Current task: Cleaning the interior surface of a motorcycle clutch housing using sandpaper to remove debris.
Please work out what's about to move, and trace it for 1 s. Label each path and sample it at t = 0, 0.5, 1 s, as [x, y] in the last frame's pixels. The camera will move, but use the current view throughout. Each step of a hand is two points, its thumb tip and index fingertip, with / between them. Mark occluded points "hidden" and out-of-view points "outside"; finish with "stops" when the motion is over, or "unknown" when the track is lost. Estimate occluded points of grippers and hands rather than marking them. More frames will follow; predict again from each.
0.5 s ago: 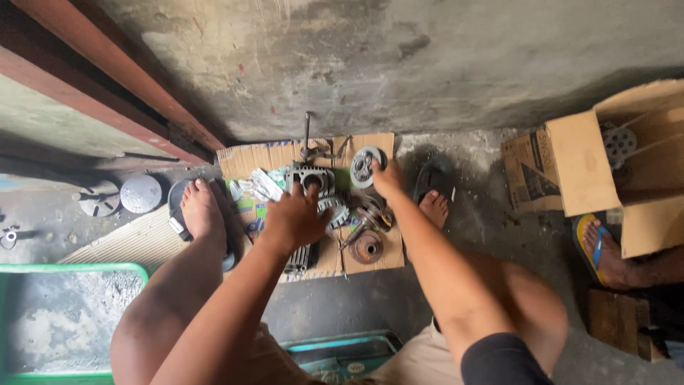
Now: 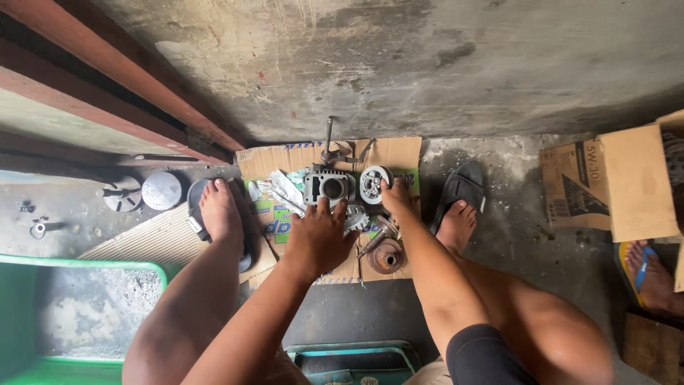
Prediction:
left hand: [354, 234]/[342, 205] [345, 239]/[332, 208] [339, 232]/[326, 203]

